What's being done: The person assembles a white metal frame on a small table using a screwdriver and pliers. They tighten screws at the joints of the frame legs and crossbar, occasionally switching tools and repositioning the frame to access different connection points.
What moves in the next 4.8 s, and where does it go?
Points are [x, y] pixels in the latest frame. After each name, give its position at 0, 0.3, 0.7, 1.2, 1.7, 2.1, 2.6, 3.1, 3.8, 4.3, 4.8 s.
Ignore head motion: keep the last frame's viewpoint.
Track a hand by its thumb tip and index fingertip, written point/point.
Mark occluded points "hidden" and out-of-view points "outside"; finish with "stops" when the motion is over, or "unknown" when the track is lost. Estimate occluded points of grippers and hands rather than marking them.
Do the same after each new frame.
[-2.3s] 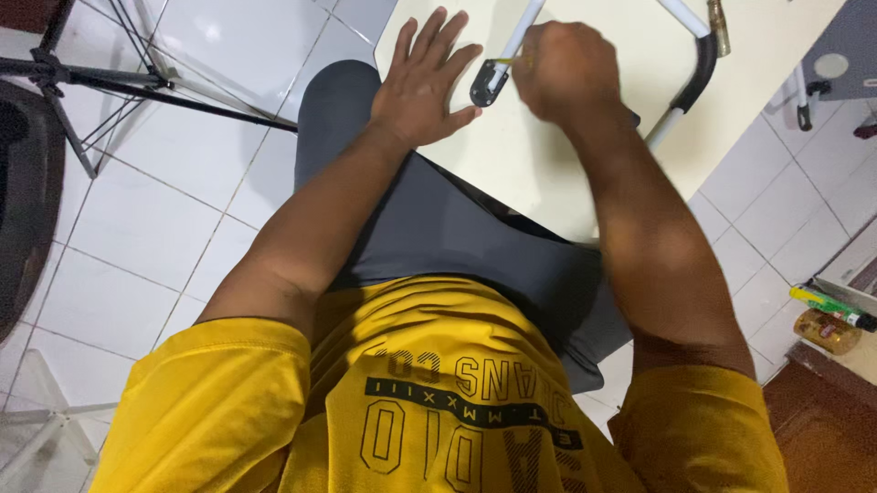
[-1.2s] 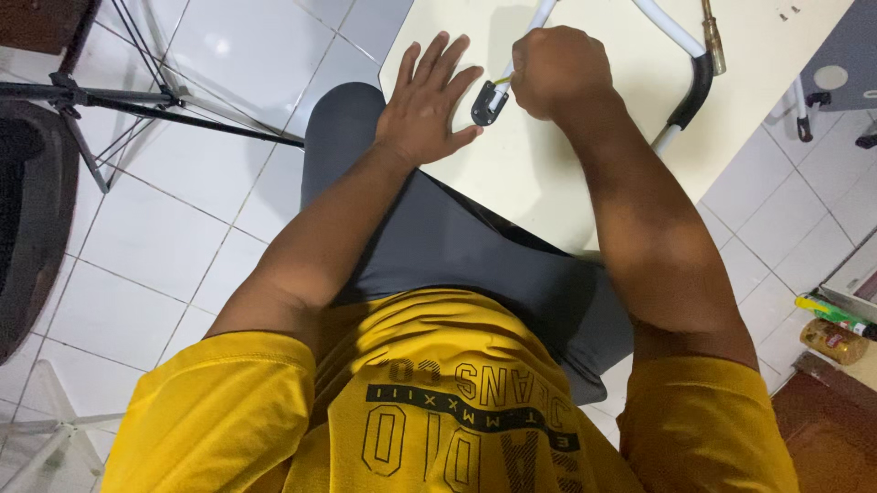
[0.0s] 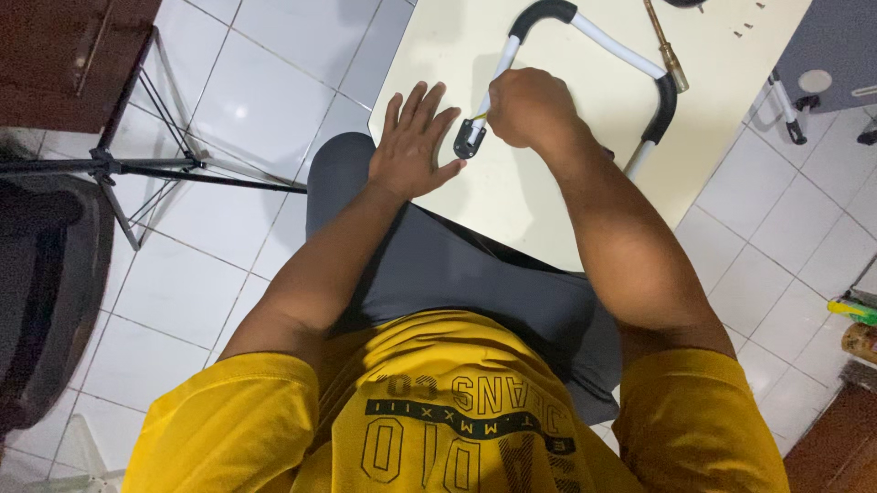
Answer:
small yellow screwdriver: [484, 115] [481, 119] hidden hidden hidden hidden hidden [590, 139] [579, 147] [591, 145] [591, 145]
left hand: [462, 165]/[454, 110] [460, 165]/[453, 110] [456, 165]/[442, 104] [434, 126]/[391, 67] [436, 126]/[395, 68] [438, 127]/[398, 67] [440, 124]/[401, 64] [444, 122]/[404, 67] [446, 130]/[410, 73] stops
right hand: [498, 110]/[504, 108] [494, 118]/[498, 114] [492, 127]/[499, 116] [483, 132]/[492, 122] [493, 132]/[499, 125] [494, 134]/[489, 128] [487, 133]/[486, 124] [592, 155]/[589, 132] [574, 157]/[596, 130] [571, 160]/[593, 133] [648, 80]/[670, 66]

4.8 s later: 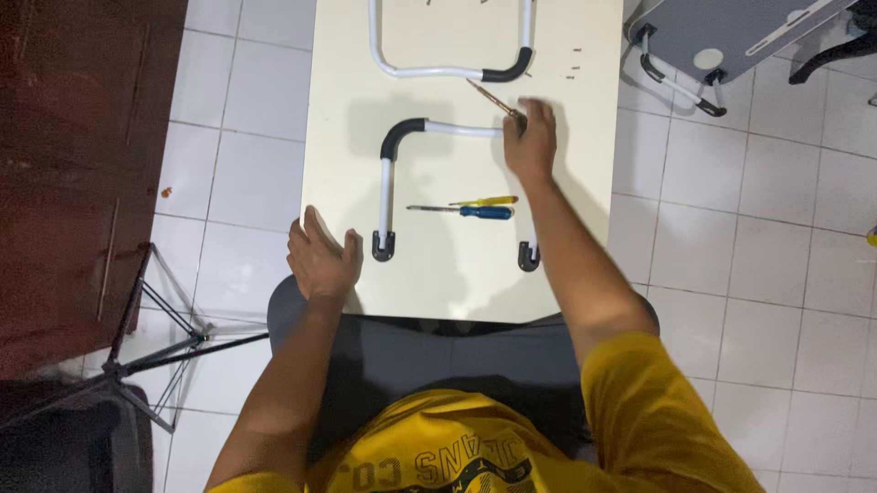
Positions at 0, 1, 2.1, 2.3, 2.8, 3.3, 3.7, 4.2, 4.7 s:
orange-handled pliers: hidden outside [497, 202] [449, 248] [432, 273] [422, 279] [425, 277] [436, 245] [424, 245]
white U-shaped leg with two black corners: [463, 130] [463, 130] [463, 130] [463, 130] [463, 130] [463, 115] [508, 109] [506, 113] [501, 126]
left hand: [354, 236]/[306, 208] [358, 233]/[312, 206] [350, 234]/[343, 212] [394, 277]/[398, 261] [383, 271]/[384, 272] [391, 205]/[376, 205] [372, 193]/[375, 209] [368, 203]/[375, 203] [372, 202]/[374, 206]
right hand: [509, 122]/[521, 104] [525, 21]/[535, 15] [513, 222]/[513, 218] [464, 269]/[458, 251] [450, 301]/[443, 302] [447, 306]/[436, 304] [441, 299]/[425, 296] [448, 276]/[445, 251] [429, 264]/[441, 269]

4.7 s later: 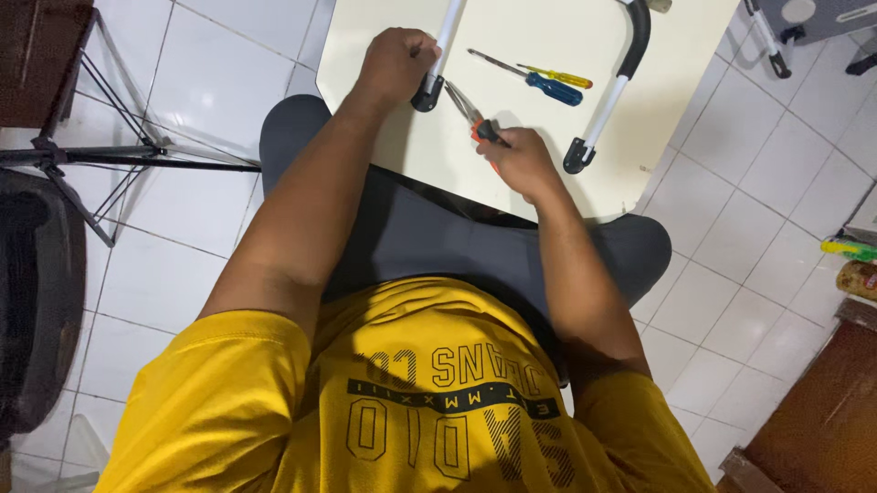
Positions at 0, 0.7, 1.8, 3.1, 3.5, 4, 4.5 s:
orange-handled pliers: [480, 126] [486, 116] [460, 166] [604, 208] [619, 185] [526, 157] [588, 64]
white U-shaped leg with two black corners: [630, 7] [640, 19] outside stops
left hand: [436, 53]/[434, 61] [431, 59]/[432, 57] [409, 131]/[409, 115] [494, 189]/[504, 165] [505, 192]/[519, 171] [509, 173]/[516, 168] [408, 109]/[412, 93]
right hand: [480, 150]/[488, 160] [495, 134]/[498, 140] [480, 171]/[455, 179] [602, 218]/[614, 245] [615, 203]/[623, 227] [526, 173]/[530, 176] [581, 96]/[593, 69]

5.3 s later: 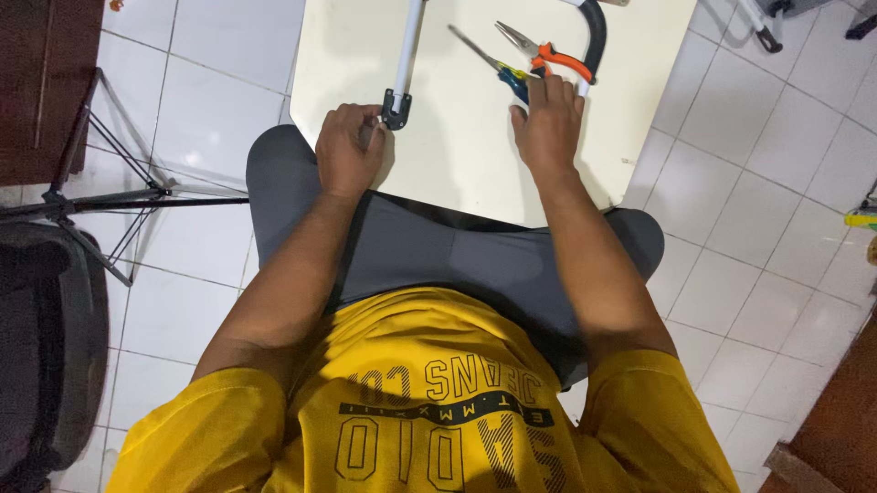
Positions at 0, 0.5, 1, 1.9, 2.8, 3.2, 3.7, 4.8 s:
blue-handled screwdriver: [499, 71] [497, 123] [474, 176] [447, 135] [377, 101] [393, 90] [412, 77] [380, 77]
left hand: [382, 128]/[378, 115] [392, 129]/[385, 104] [407, 143]/[407, 132] [399, 144]/[360, 74] stops
right hand: [513, 111]/[527, 84] [523, 135]/[521, 142] [498, 176]/[497, 190] [460, 147]/[472, 127] [394, 94]/[406, 78] [384, 90]/[402, 75] [432, 64]/[446, 42] [395, 62]/[418, 44]

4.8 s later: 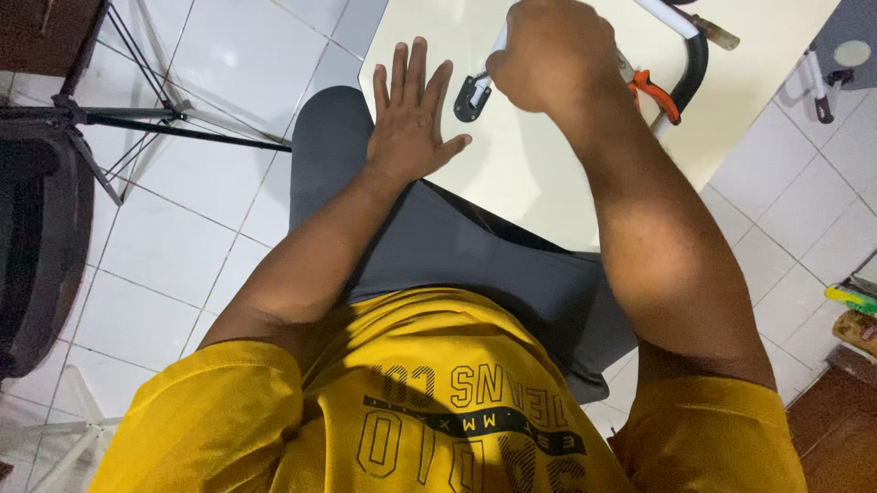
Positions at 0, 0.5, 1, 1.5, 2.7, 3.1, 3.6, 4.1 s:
left hand: [467, 143]/[445, 59] [466, 142]/[444, 60] [466, 142]/[441, 62] [455, 143]/[437, 63] outside outside outside outside
right hand: [498, 62]/[525, 48] [501, 61]/[524, 47] [499, 59]/[508, 42] [485, 39]/[504, 30] [476, 51]/[466, 31] [503, 47]/[499, 16] [477, 48]/[477, 26] [483, 50]/[476, 24]

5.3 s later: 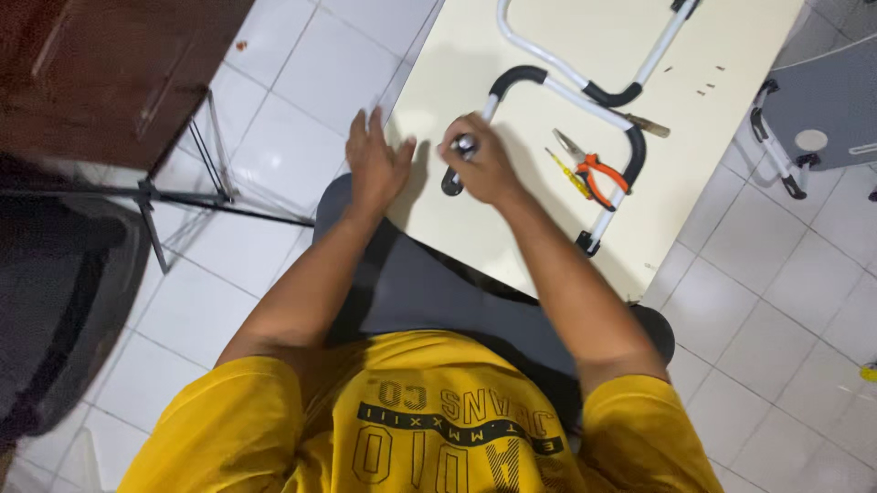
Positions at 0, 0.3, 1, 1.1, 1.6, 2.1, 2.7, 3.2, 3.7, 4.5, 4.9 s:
left hand: [415, 138]/[378, 106] [423, 164]/[381, 122] [438, 182]/[403, 128] [437, 182]/[404, 127] [446, 185]/[455, 170] [447, 182]/[447, 174] [446, 182]/[451, 178] [445, 181]/[444, 177] [424, 166]/[418, 139] [431, 163]/[406, 110] [431, 165]/[408, 111]
right hand: [442, 149]/[452, 145] [459, 152]/[472, 137] [471, 150]/[473, 145] [467, 160]/[468, 152] [463, 164]/[465, 159] [454, 172]/[464, 162] [455, 174]/[463, 162] [459, 175]/[466, 164] [466, 168]/[468, 163] [465, 149]/[470, 142] [467, 151]/[473, 146]

